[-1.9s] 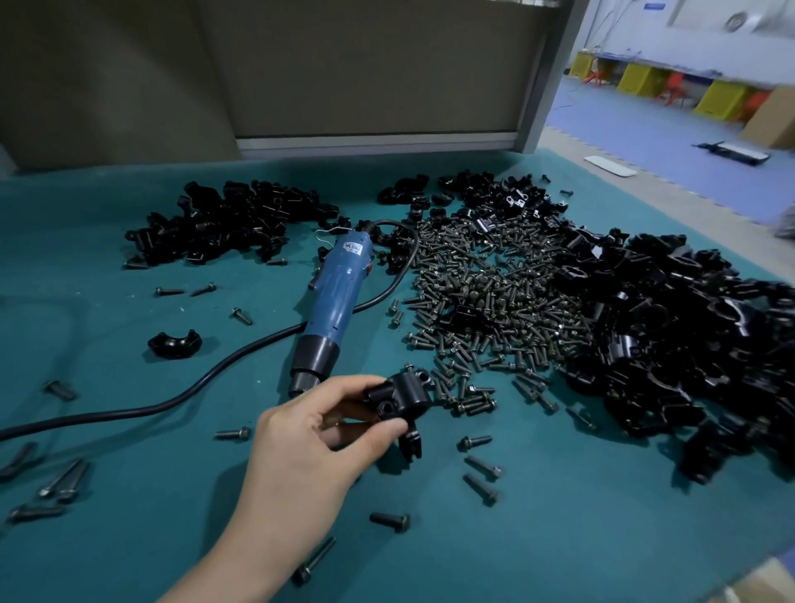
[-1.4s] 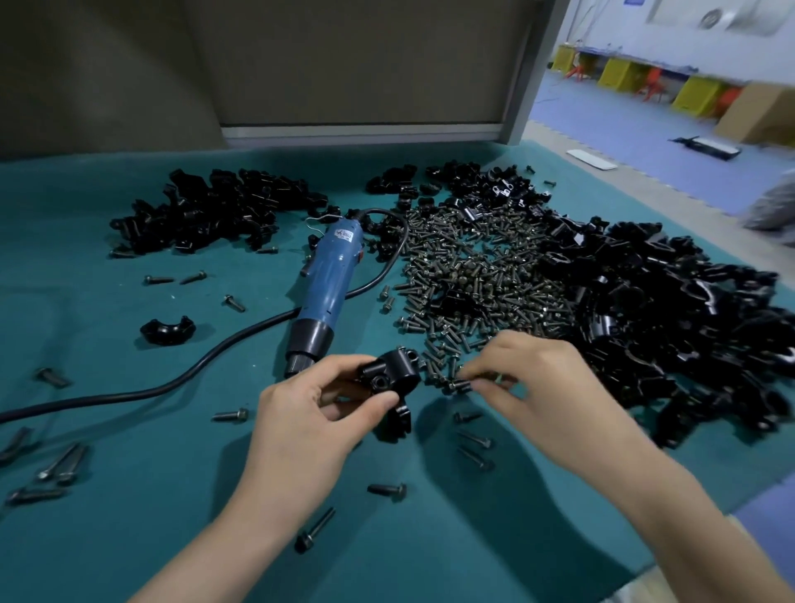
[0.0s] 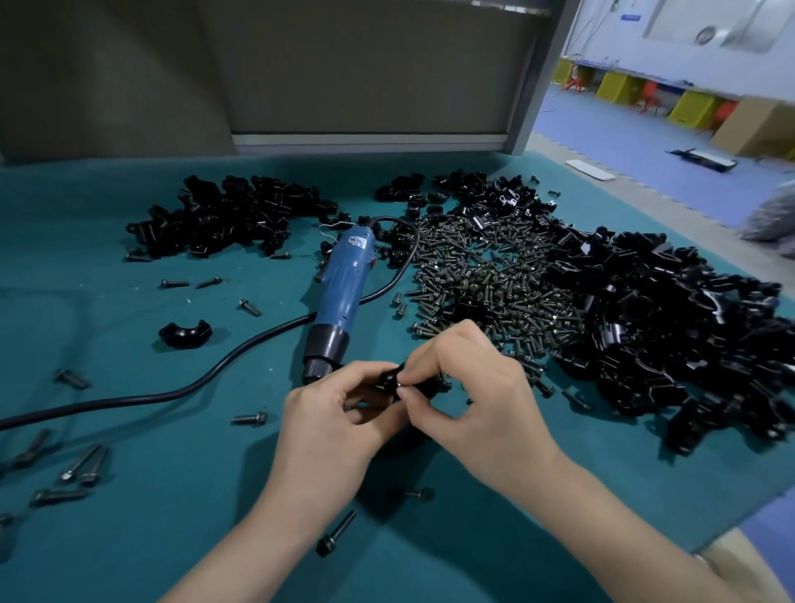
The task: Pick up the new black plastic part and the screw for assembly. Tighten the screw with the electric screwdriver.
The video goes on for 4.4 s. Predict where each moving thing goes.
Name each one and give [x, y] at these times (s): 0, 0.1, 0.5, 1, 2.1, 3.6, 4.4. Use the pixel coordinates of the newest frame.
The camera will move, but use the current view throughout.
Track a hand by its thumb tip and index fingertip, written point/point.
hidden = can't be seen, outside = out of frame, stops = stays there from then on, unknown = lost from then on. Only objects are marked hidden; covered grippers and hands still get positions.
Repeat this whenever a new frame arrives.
black plastic clamp assembly: [405, 388] [403, 387] [423, 395] [423, 394] [419, 392] [418, 387] [320, 353]
metal screw: [397, 389] [396, 387] [425, 394] [424, 394] [419, 389] [422, 384] hidden
metal screw: hidden hidden hidden hidden [443, 347] [415, 357] [370, 332]
left hand: [413, 409]/[414, 376] [412, 409]/[412, 374] [428, 417]/[431, 384] [427, 417]/[429, 382] [423, 412]/[423, 368] [429, 404]/[429, 361] [372, 330]/[367, 319]
right hand: [405, 382]/[411, 379] [404, 385]/[409, 382] [454, 274]/[455, 281] [441, 261]/[437, 264] [441, 351]/[445, 339] [422, 368]/[412, 382] [364, 300]/[328, 334]

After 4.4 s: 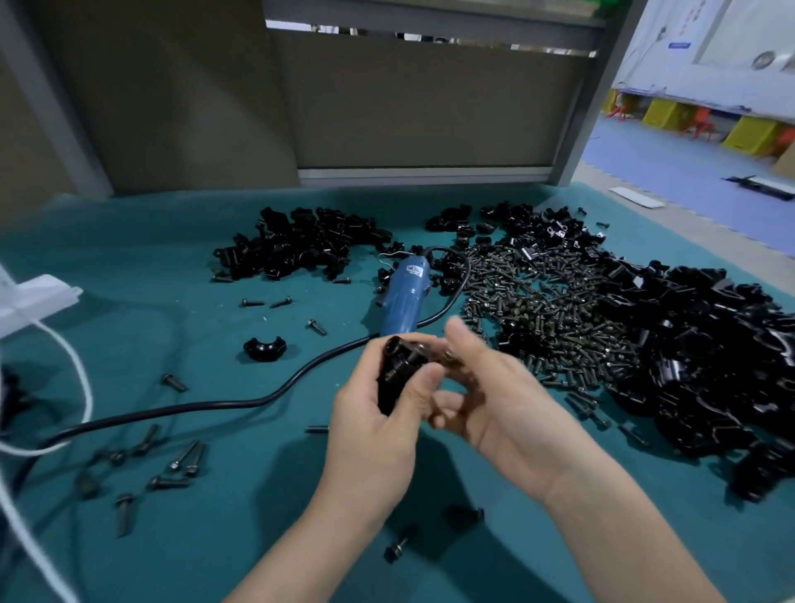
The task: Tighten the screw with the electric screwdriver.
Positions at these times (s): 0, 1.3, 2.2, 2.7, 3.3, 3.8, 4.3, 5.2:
blue electric screwdriver: [401, 311] [453, 281] [439, 270] [435, 270] [430, 270] [426, 272] [458, 265] [444, 264]
black plastic clamp assembly: [401, 373] [320, 395] [323, 393] [320, 393] [316, 392] [314, 392] [337, 419] [327, 412]
metal screw: [445, 357] hidden hidden hidden hidden hidden [355, 402] [340, 395]
left hand: [450, 356]/[442, 346] [351, 374]/[339, 371] [349, 383]/[335, 390] [346, 382]/[332, 390] [344, 379]/[328, 388] [341, 379]/[326, 388] [340, 384]/[360, 395] [325, 363]/[343, 388]
right hand: [444, 329]/[402, 356] [469, 239]/[464, 235] [457, 225]/[457, 223] [453, 224]/[453, 223] [448, 225]/[446, 223] [442, 226]/[441, 224] [490, 215]/[478, 207] [483, 217]/[466, 201]

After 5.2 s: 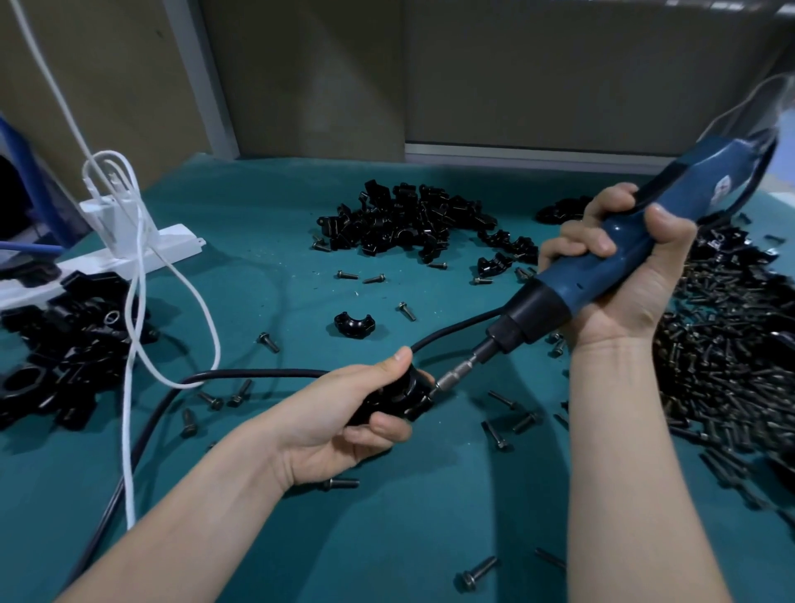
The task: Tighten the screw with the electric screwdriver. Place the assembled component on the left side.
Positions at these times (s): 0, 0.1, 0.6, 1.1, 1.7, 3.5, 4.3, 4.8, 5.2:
blue electric screwdriver: [591, 269] [583, 269] [575, 266] [571, 267] [571, 267] hidden [483, 324] [493, 320] [505, 317]
black plastic clamp assembly: [399, 395] [399, 397] [395, 390] [393, 390] [390, 387] [109, 292] hidden hidden hidden
left hand: [418, 356]/[433, 388] [417, 362]/[434, 387] [410, 354]/[430, 371] [407, 351]/[429, 362] [401, 345]/[423, 362] unknown
right hand: [657, 213]/[622, 190] [646, 213]/[614, 190] [633, 212]/[606, 193] [634, 213]/[603, 191] [623, 216]/[598, 196] unknown

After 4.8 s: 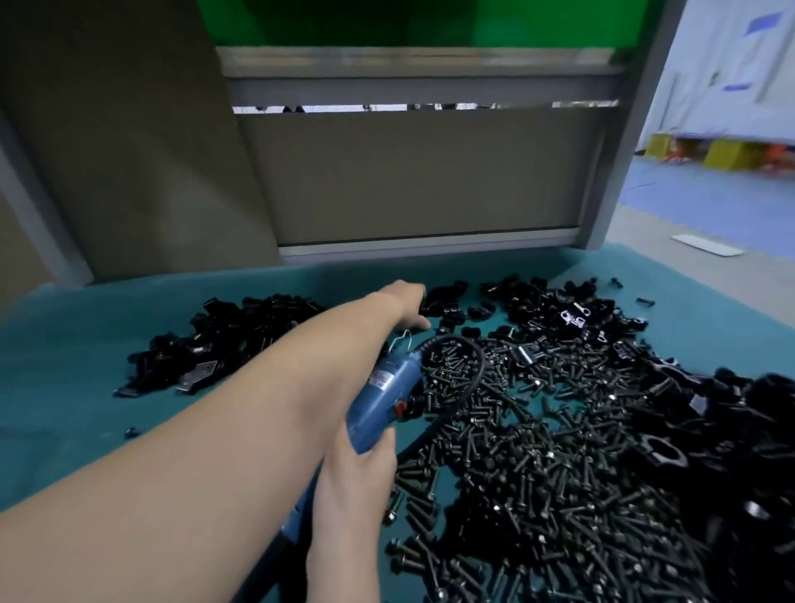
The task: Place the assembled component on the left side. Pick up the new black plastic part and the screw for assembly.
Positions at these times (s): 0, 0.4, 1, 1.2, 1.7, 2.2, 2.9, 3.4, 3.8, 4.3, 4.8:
blue electric screwdriver: [316, 474] [307, 480] [291, 490] stops
curved black plastic clamp cap: hidden [370, 263] [185, 592] outside [388, 310] [348, 300] stops
curved black plastic clamp cap: hidden hidden hidden hidden hidden [413, 315] [406, 315] outside outside outside outside
left hand: [427, 322]/[416, 297] [388, 277]/[376, 277] [272, 552]/[313, 545] [279, 597]/[309, 562] outside unknown

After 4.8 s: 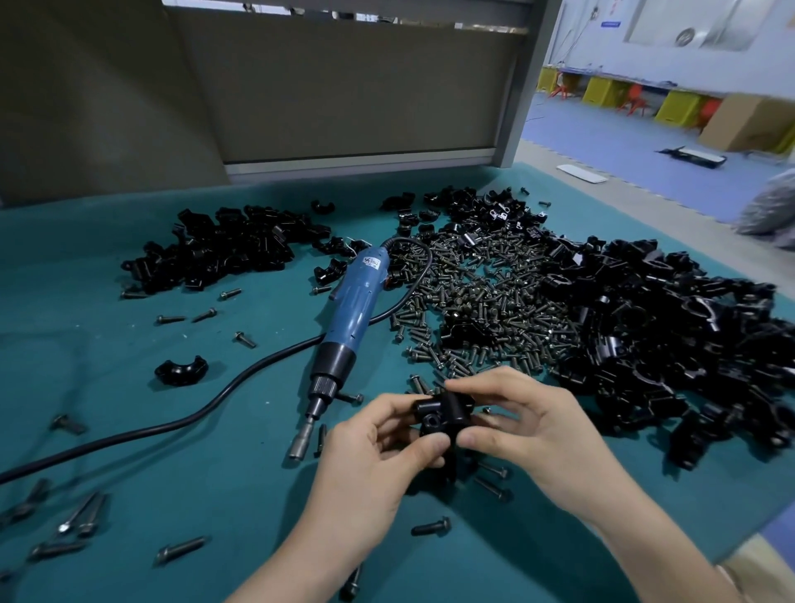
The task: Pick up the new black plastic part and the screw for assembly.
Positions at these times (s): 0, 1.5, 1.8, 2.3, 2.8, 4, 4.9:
black plastic clamp body: [440, 448] [444, 475] stops
curved black plastic clamp cap: [443, 413] [453, 427] stops
metal screw: hidden hidden hidden [505, 295] [443, 420] stops
metal screw: hidden hidden hidden hidden hidden [448, 344] [476, 411]
left hand: [447, 443]/[447, 409] [454, 466]/[452, 412] [458, 464]/[457, 416] [456, 458]/[457, 420] [454, 458]/[459, 421] [453, 449]/[450, 411] [454, 460]/[454, 419]
right hand: [460, 444]/[443, 395] [513, 277]/[510, 277] [501, 301]/[505, 295] [503, 289]/[509, 290] [451, 432]/[450, 420] [449, 345]/[451, 341] [475, 399]/[462, 402]

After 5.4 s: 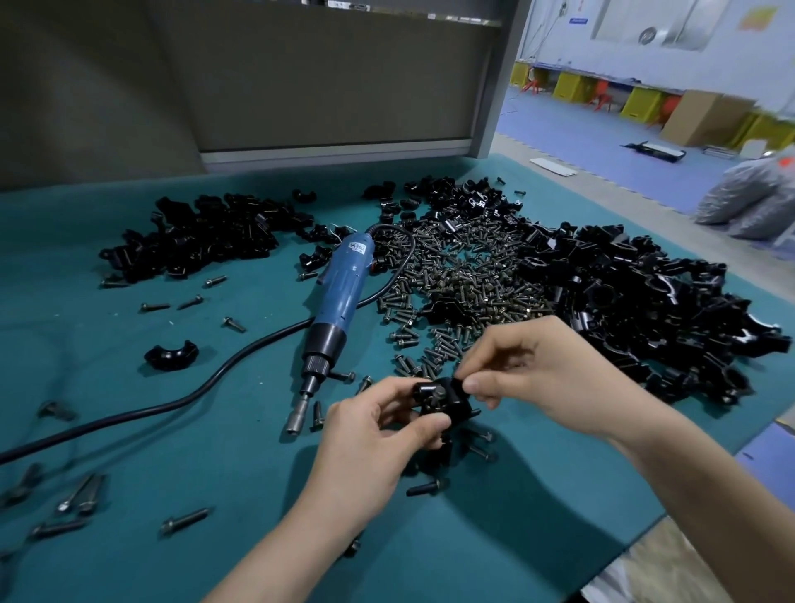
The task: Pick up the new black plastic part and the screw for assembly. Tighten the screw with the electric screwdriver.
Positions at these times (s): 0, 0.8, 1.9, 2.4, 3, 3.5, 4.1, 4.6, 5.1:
blue electric screwdriver: [337, 298] [337, 298] [400, 198] [432, 146] [394, 153] [386, 176] [422, 183] stops
black plastic clamp body: [434, 441] [426, 414] [383, 405] [329, 378] [334, 384] [360, 417] [356, 416] [336, 410] [333, 411]
curved black plastic clamp cap: [443, 400] [433, 391] [392, 375] [329, 352] [333, 355] [389, 379] [393, 382] [381, 382] [369, 381]
metal screw: [436, 397] [424, 396] [393, 382] hidden hidden hidden hidden hidden hidden
metal screw: [460, 380] [439, 364] hidden hidden hidden hidden hidden hidden hidden
left hand: [445, 419]/[444, 386] [451, 416]/[443, 362] [411, 396]/[407, 362] [352, 360]/[340, 336] [354, 358]/[337, 337] [391, 388]/[376, 357] [387, 385]/[385, 369] [366, 354]/[406, 368] [372, 355]/[400, 383]
right hand: [459, 385]/[462, 384] [444, 362]/[433, 375] [378, 165]/[380, 163] [424, 59]/[412, 74] [362, 77]/[366, 87] [355, 103]/[343, 107] [434, 124]/[403, 124] [439, 118]/[409, 117] [440, 115]/[412, 115]

